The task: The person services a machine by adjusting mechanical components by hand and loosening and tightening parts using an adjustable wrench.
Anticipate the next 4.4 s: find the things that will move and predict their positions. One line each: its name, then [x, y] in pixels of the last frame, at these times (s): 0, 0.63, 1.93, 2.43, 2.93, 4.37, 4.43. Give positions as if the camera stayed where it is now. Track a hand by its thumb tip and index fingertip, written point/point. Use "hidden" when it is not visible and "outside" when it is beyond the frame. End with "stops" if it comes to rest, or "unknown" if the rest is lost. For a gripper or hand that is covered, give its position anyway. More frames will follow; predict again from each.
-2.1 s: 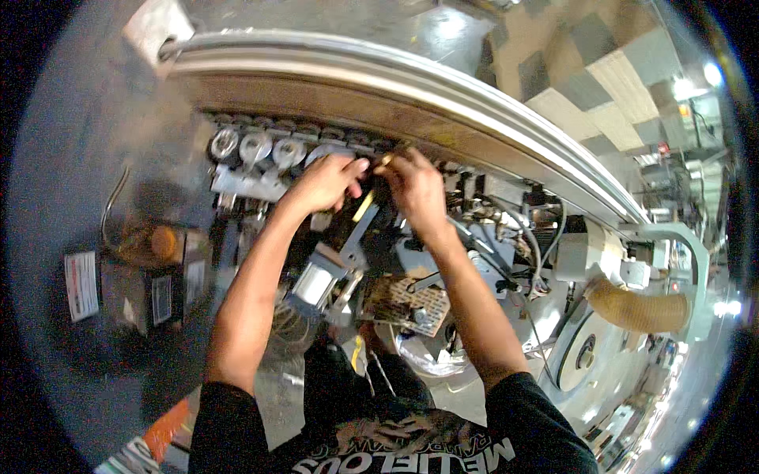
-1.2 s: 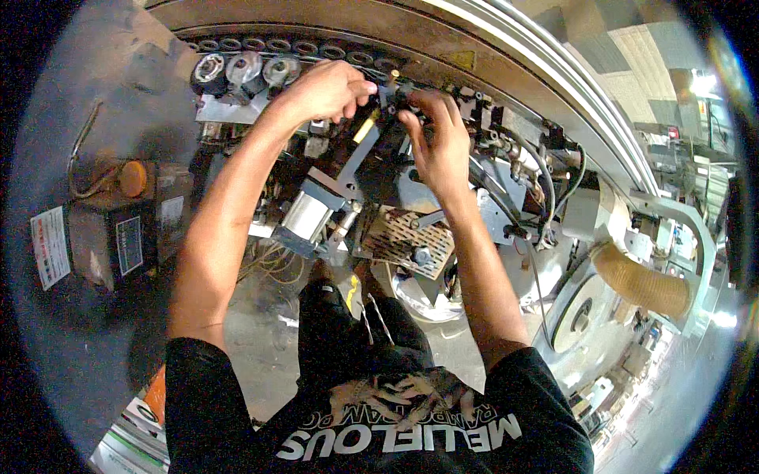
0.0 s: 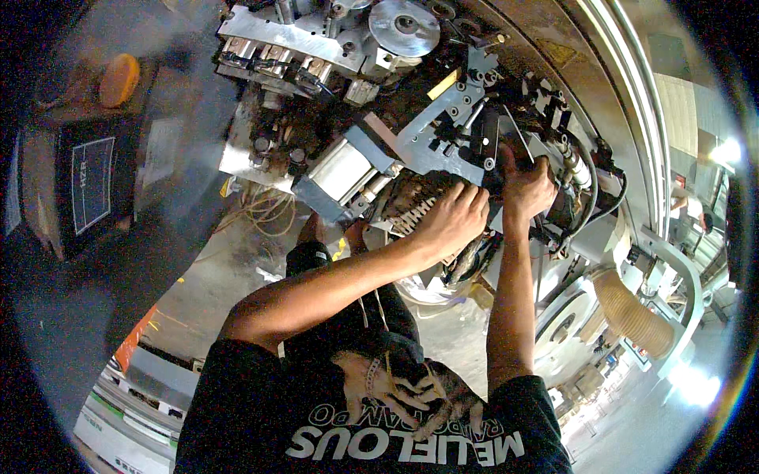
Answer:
adjustable wrench: [489, 199] [398, 295] [366, 273] [373, 275] [371, 270] stops
left hand: [473, 216]/[475, 202] [367, 311]/[371, 295] [337, 303]/[336, 284] [342, 302]/[343, 285] [345, 298]/[343, 282] stops

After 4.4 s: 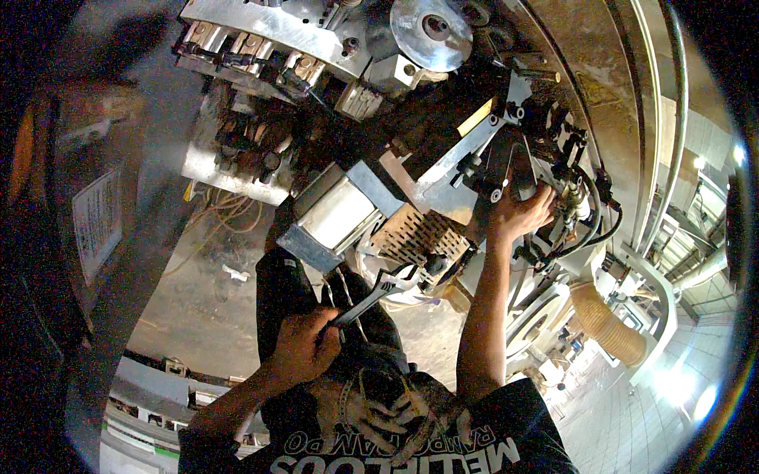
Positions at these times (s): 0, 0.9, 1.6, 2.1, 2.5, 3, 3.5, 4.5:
adjustable wrench: [368, 301] [355, 296] [353, 291] [367, 281] [370, 267] [338, 264] [331, 269] [389, 289]
left hand: [338, 331]/[336, 313] [332, 330]/[326, 314] [329, 323]/[335, 315] [356, 318]/[344, 303] [363, 301]/[353, 289] [332, 302]/[323, 290] [325, 308]/[314, 298] [370, 322]/[360, 307]
right hand: [509, 176]/[542, 185] [499, 195]/[526, 173] [494, 161]/[517, 169] [488, 163]/[506, 171] [482, 162]/[499, 178] [479, 179]/[483, 170] [478, 179]/[486, 168] [491, 184]/[519, 180]

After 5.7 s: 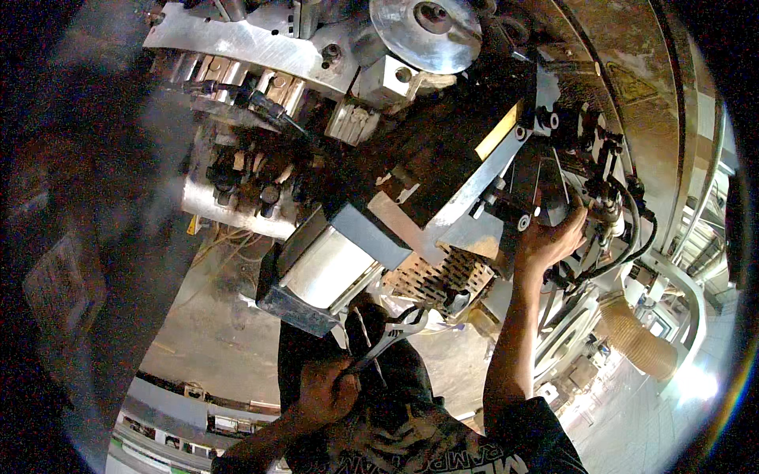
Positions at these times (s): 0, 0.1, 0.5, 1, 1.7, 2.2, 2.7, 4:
adjustable wrench: [379, 346] [378, 345] [382, 344] [388, 333] [399, 325] [401, 308] [417, 334] [494, 274]
left hand: [352, 379]/[347, 360] [355, 375]/[350, 355] [356, 373]/[352, 356] [359, 369]/[354, 350] [364, 361]/[359, 341] [386, 343]/[379, 328] [398, 363]/[390, 349] [470, 301]/[461, 294]
right hand: [539, 191]/[573, 197] [538, 190]/[572, 197] [543, 191]/[575, 197] [537, 200]/[570, 206] [531, 218]/[561, 221] [537, 209]/[571, 198] [517, 87]/[541, 33] [520, 51]/[503, 34]

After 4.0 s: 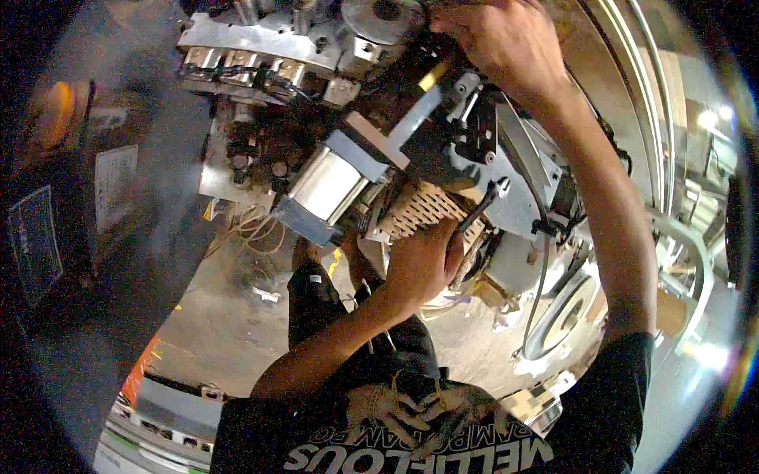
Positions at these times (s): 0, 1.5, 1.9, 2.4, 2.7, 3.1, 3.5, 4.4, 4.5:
adjustable wrench: [476, 213] [440, 100] [455, 49] outside [380, 21] hidden [490, 199] [488, 179] [488, 179]
left hand: [457, 240]/[449, 234] [457, 157]/[435, 118] [454, 92]/[433, 63] outside outside/[313, 5] unknown
right hand: [446, 19]/[436, 11] [456, 38]/[440, 20] [448, 41]/[439, 21] [471, 30]/[466, 12] [465, 29]/[470, 6] [472, 20]/[476, 25] [441, 2]/[445, 5] [491, 26]/[497, 21] [494, 25]/[497, 21]

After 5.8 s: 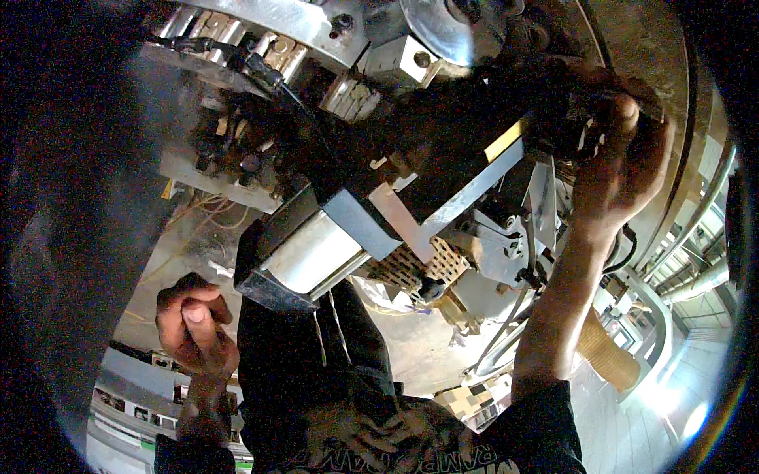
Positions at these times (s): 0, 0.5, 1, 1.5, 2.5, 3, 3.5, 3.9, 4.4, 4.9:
adjustable wrench: [496, 232] [496, 232] [496, 232] [496, 232] [496, 232] [496, 232] [496, 232] [496, 232] [496, 232] [491, 215]
thin metal rod with brass tip: [629, 104] [635, 121] [658, 113] [647, 105] [641, 102] [639, 102] [620, 95] [620, 95] hidden hidden
left hand: [189, 304]/[204, 290] [198, 293]/[203, 284] [189, 288]/[202, 286] [201, 286]/[197, 266] [188, 277]/[189, 258] [196, 277]/[200, 261] [201, 275]/[217, 277] [287, 297]/[289, 289] [385, 311]/[384, 290] [461, 213]/[467, 193]
right hand: [623, 102]/[616, 86] [632, 93]/[627, 85] [653, 104]/[637, 75] [655, 108]/[618, 70] [622, 81]/[626, 53] [608, 88]/[621, 58] [625, 206]/[643, 186] [418, 345]/[427, 335] [402, 362]/[407, 354] [420, 381]/[421, 374]

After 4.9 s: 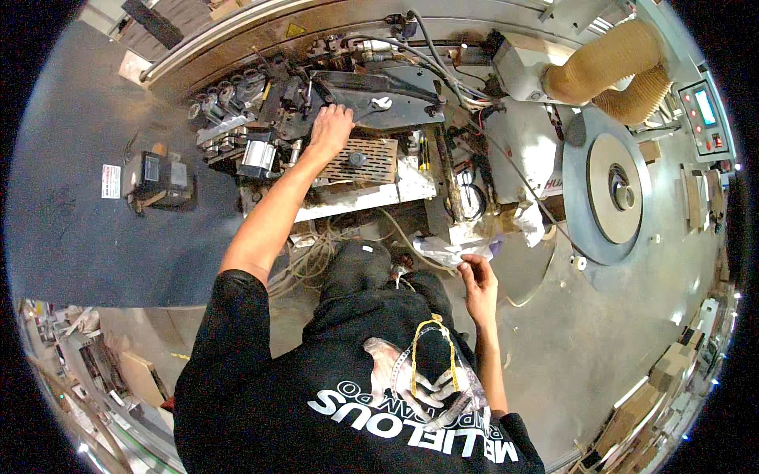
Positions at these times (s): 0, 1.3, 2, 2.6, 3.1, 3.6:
adjustable wrench: [363, 111] [230, 121] [234, 124] [237, 121] stops
left hand: [355, 126]/[348, 117] [217, 123]/[224, 121] [224, 133]/[229, 129] [227, 132]/[230, 129] [228, 123]/[228, 120] [227, 125]/[229, 123]
right hand: [463, 266]/[462, 260] [258, 101]/[247, 107] [258, 106]/[244, 111] [259, 104]/[246, 109] stops

